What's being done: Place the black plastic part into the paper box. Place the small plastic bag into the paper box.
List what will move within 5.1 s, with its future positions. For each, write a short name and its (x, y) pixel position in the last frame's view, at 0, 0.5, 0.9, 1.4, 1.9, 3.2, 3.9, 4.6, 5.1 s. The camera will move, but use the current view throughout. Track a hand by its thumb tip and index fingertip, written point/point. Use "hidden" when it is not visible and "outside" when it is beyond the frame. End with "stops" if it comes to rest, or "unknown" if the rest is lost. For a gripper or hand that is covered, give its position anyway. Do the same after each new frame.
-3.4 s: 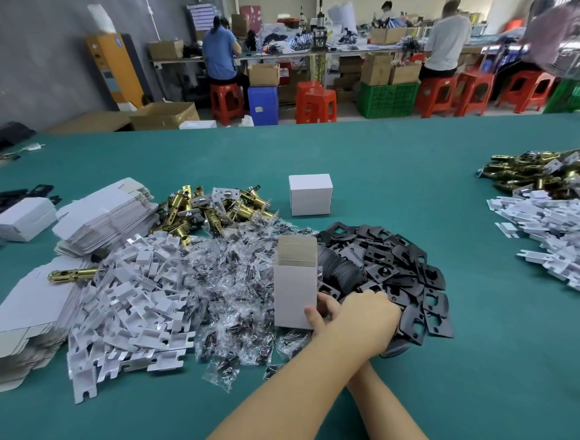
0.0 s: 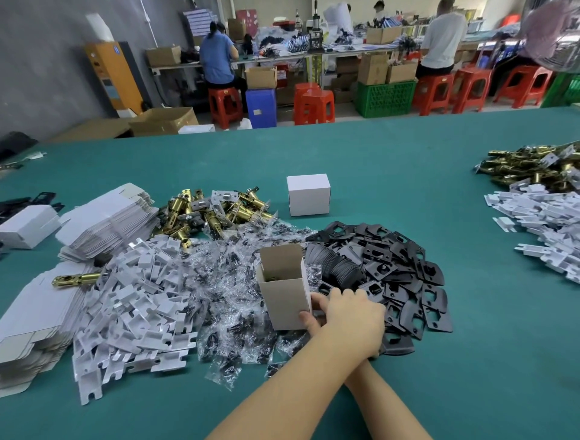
black plastic plate: hidden hidden hidden (302, 256) (284, 248) hidden hidden hidden hidden

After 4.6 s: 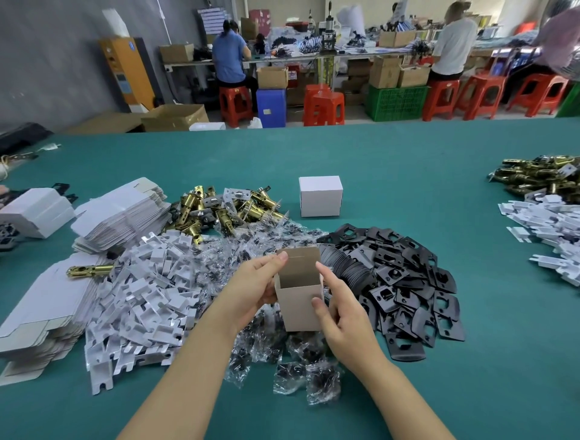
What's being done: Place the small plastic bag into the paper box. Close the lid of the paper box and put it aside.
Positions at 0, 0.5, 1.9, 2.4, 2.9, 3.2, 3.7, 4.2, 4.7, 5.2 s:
small white paper box: (300, 293) (303, 294) (304, 301) (301, 300) (302, 305) (303, 305) (301, 306) (302, 309) stops
left hand: (288, 253)/(300, 261) (281, 266)/(296, 261) (287, 255)/(303, 261) (287, 280)/(300, 260) (286, 264)/(304, 271) (297, 284)/(303, 274) (294, 298)/(298, 269) (294, 292)/(300, 267) (293, 290)/(303, 271) (298, 292)/(307, 273)
right hand: (313, 299)/(316, 263) (320, 297)/(310, 275) (316, 296)/(317, 273) (316, 301)/(311, 279) (316, 298)/(314, 277) (325, 284)/(323, 271) (309, 292)/(303, 273) (310, 287)/(304, 276) (308, 285)/(302, 277) (317, 282)/(306, 279)

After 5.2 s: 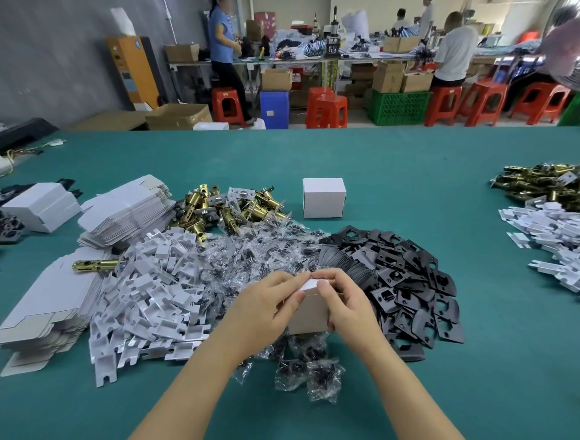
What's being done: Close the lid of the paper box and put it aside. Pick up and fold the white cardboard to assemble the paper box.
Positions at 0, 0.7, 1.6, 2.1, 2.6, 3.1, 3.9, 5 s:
small white paper box: (309, 308) (307, 314) (303, 305) (279, 231) (315, 172) (325, 179) stops
left hand: (302, 291)/(310, 272) (307, 292)/(320, 276) (294, 296)/(293, 257) (259, 236)/(265, 233) (302, 172)/(303, 179) (322, 189)/(304, 174) (312, 198)/(297, 178) (121, 265)/(121, 261)
right hand: (321, 281)/(310, 278) (315, 279)/(305, 282) (311, 286)/(306, 280) (335, 263)/(335, 253) (316, 282)/(311, 278) (316, 282)/(312, 282) (317, 284)/(311, 283) (314, 299)/(313, 296)

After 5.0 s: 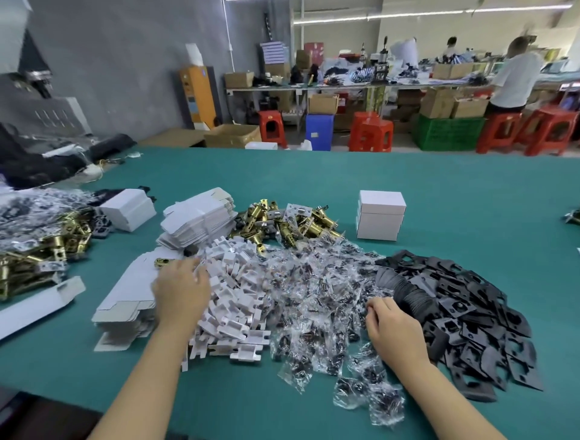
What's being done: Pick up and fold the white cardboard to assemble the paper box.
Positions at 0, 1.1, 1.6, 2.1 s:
flat white cardboard box blank: (131, 286) (149, 272) (238, 236) (335, 288)
left hand: (198, 266)/(196, 262) (126, 270)/(119, 264) (219, 240)/(219, 229) (324, 289)/(321, 274)
right hand: (370, 320)/(370, 317) (370, 318)/(369, 315) (368, 309)/(370, 308) (382, 265)/(344, 276)

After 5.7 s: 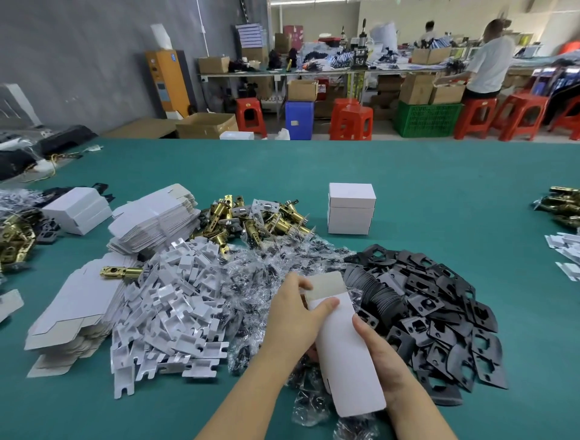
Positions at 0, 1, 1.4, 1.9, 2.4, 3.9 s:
flat white cardboard box blank: hidden (354, 357) (346, 346) (333, 340) (321, 330) (340, 350)

